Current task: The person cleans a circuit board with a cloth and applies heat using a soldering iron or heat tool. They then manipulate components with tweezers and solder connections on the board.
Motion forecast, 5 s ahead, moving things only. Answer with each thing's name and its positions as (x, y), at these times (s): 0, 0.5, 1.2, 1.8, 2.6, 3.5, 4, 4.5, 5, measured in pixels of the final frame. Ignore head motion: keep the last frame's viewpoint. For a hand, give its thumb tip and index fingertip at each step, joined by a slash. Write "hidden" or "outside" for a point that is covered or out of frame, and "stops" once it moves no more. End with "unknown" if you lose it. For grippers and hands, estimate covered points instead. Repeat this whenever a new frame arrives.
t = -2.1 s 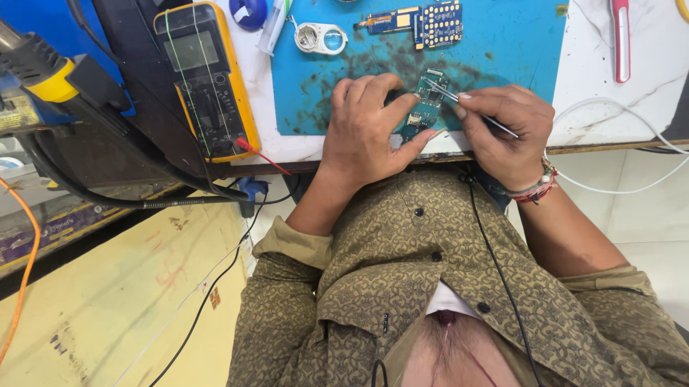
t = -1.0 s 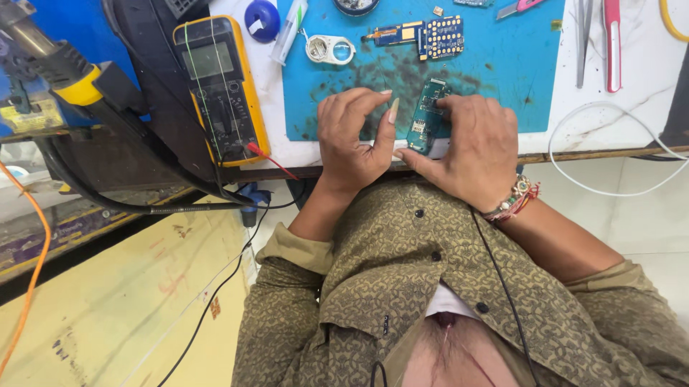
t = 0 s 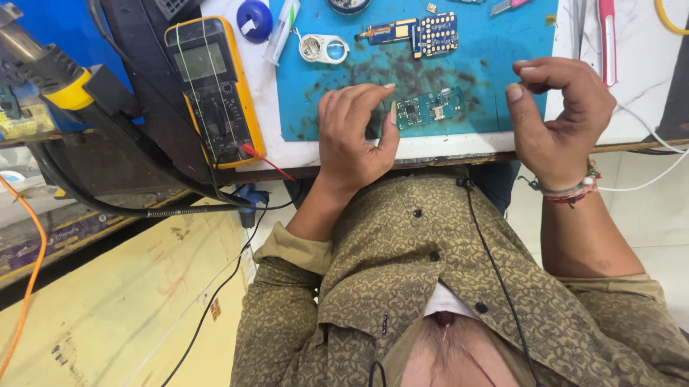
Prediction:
black-handled soldering iron: hidden hidden hidden (490, 69) (474, 151) (463, 166) stops
left hand: (391, 116)/(389, 86) (152, 47)/(100, 19) outside (462, 184)/(455, 140) (396, 136)/(390, 120) stops
right hand: (513, 86)/(523, 77) (471, 114)/(481, 111) (465, 119)/(473, 118) (426, 129)/(452, 98) (454, 137)/(464, 127) (436, 155)/(449, 150) stops

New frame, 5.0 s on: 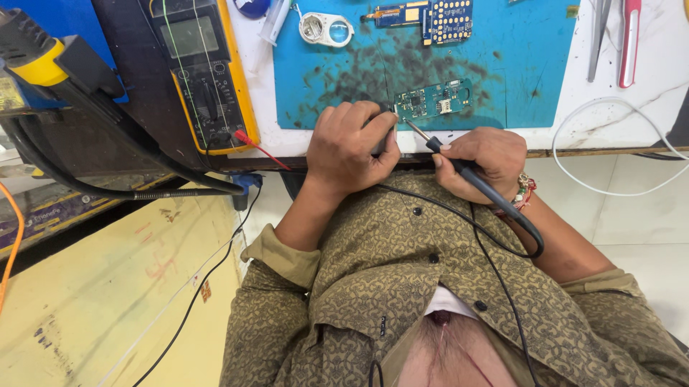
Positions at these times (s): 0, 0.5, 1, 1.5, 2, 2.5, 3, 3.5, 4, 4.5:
green circuit board: (432, 101) (432, 101) (432, 101) (430, 104) (432, 112) (402, 86) (400, 68) (404, 70) (404, 70) (414, 81)
black-handled soldering iron: (465, 170) (465, 169) (468, 170) (523, 150) (513, 149) (536, 148) (495, 160) (467, 159) (469, 159) (531, 136)
right hand: (436, 155)/(447, 152) (436, 156)/(447, 151) (442, 153)/(454, 150) (504, 124)/(516, 119) (495, 123)/(505, 122) (523, 124)/(540, 117) (470, 137)/(483, 133) (440, 143)/(454, 140) (442, 141)/(455, 136) (527, 125)/(525, 122)

